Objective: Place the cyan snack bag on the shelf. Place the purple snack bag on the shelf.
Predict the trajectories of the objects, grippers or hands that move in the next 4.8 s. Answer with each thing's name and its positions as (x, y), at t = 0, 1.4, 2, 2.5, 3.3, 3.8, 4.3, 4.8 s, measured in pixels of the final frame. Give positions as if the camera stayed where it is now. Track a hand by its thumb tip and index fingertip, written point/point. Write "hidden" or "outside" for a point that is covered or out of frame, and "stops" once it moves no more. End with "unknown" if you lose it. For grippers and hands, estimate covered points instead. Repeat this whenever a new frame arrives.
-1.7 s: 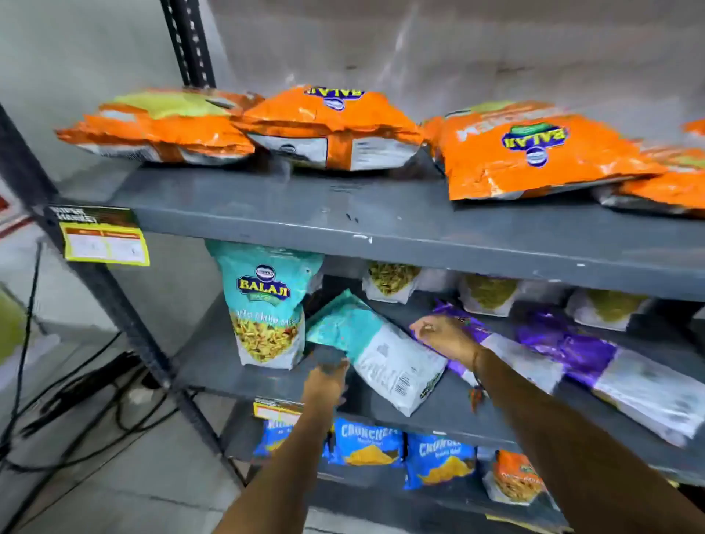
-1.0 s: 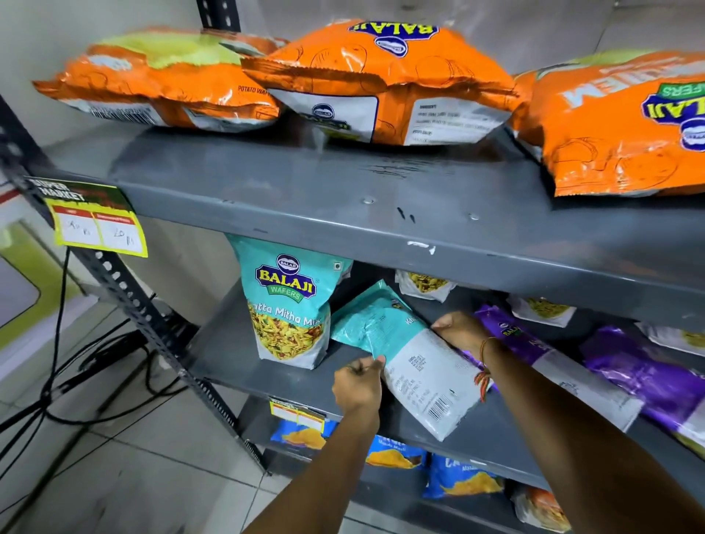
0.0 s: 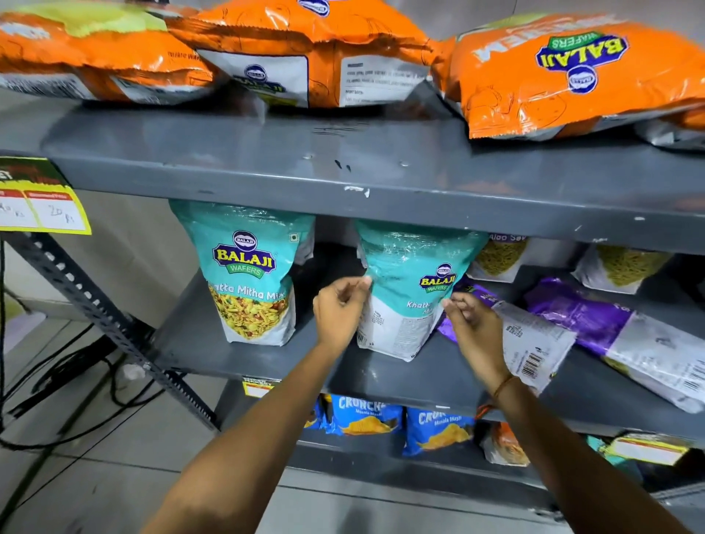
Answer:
purple Aloo Sev snack bag: (518, 339) (518, 339) (518, 339) (518, 339) (531, 318) (578, 303) (570, 302) (575, 316)
left hand: (365, 277)/(369, 286) (377, 317)/(392, 282) (376, 331)/(361, 298) (469, 357)/(453, 346) (467, 327)/(474, 336) (497, 299)/(503, 314) (477, 299)/(499, 302) (528, 347)/(527, 352)
right hand: (445, 301)/(445, 302) (430, 344)/(430, 318) (427, 330)/(419, 317) (529, 306)/(519, 294) (544, 292)/(539, 296) (605, 320)/(603, 325) (548, 376)/(563, 354) (541, 365)/(571, 339)

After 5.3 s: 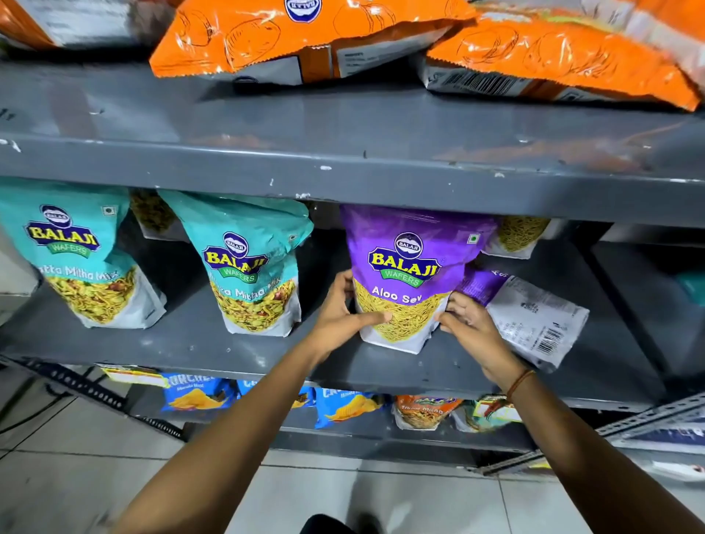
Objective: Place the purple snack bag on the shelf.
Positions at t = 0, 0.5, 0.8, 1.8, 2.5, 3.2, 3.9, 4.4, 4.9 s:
purple Aloo Sev snack bag: (525, 313) (525, 313) (525, 313) (536, 278) (571, 275) (578, 284) (559, 271) (568, 277) (577, 285)
left hand: (387, 319)/(366, 279) (422, 343)/(384, 325) (493, 349)/(469, 343) (501, 282)/(507, 287) (494, 269)/(518, 279) (550, 318)/(515, 280) (547, 324)/(510, 284) (563, 334)/(513, 300) (460, 360)/(426, 327)
right hand: (437, 317)/(428, 304) (482, 316)/(483, 295) (567, 285)/(558, 276) (606, 290)/(601, 287) (581, 351)/(602, 333) (583, 337)/(575, 323) (555, 332)/(561, 293) (566, 348)/(564, 306) (544, 343)/(611, 311)

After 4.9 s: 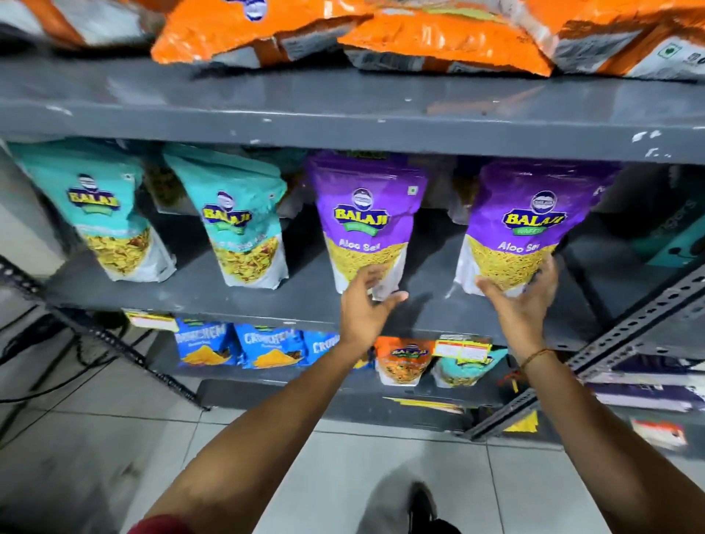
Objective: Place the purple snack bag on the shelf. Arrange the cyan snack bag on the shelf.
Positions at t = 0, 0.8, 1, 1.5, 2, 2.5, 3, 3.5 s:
purple Aloo Sev snack bag: (366, 224) (369, 235) (373, 234) stops
cyan Balaji snack bag: (101, 212) (101, 212) (101, 212) (101, 212) (101, 212) (101, 212) (101, 212) (126, 222)
left hand: (406, 295)/(382, 272) (356, 280)/(337, 253) (366, 276)/(343, 254) (309, 263)/(296, 251) (231, 265)/(213, 236) (234, 274)/(224, 244) (114, 262)/(73, 247) (114, 264)/(107, 244)
right hand: (477, 281)/(537, 256) (373, 291)/(387, 266) (383, 287)/(389, 258) (347, 265)/(396, 231) (249, 278)/(271, 247) (236, 281)/(265, 244) (134, 270)/(149, 238) (146, 269)/(162, 257)

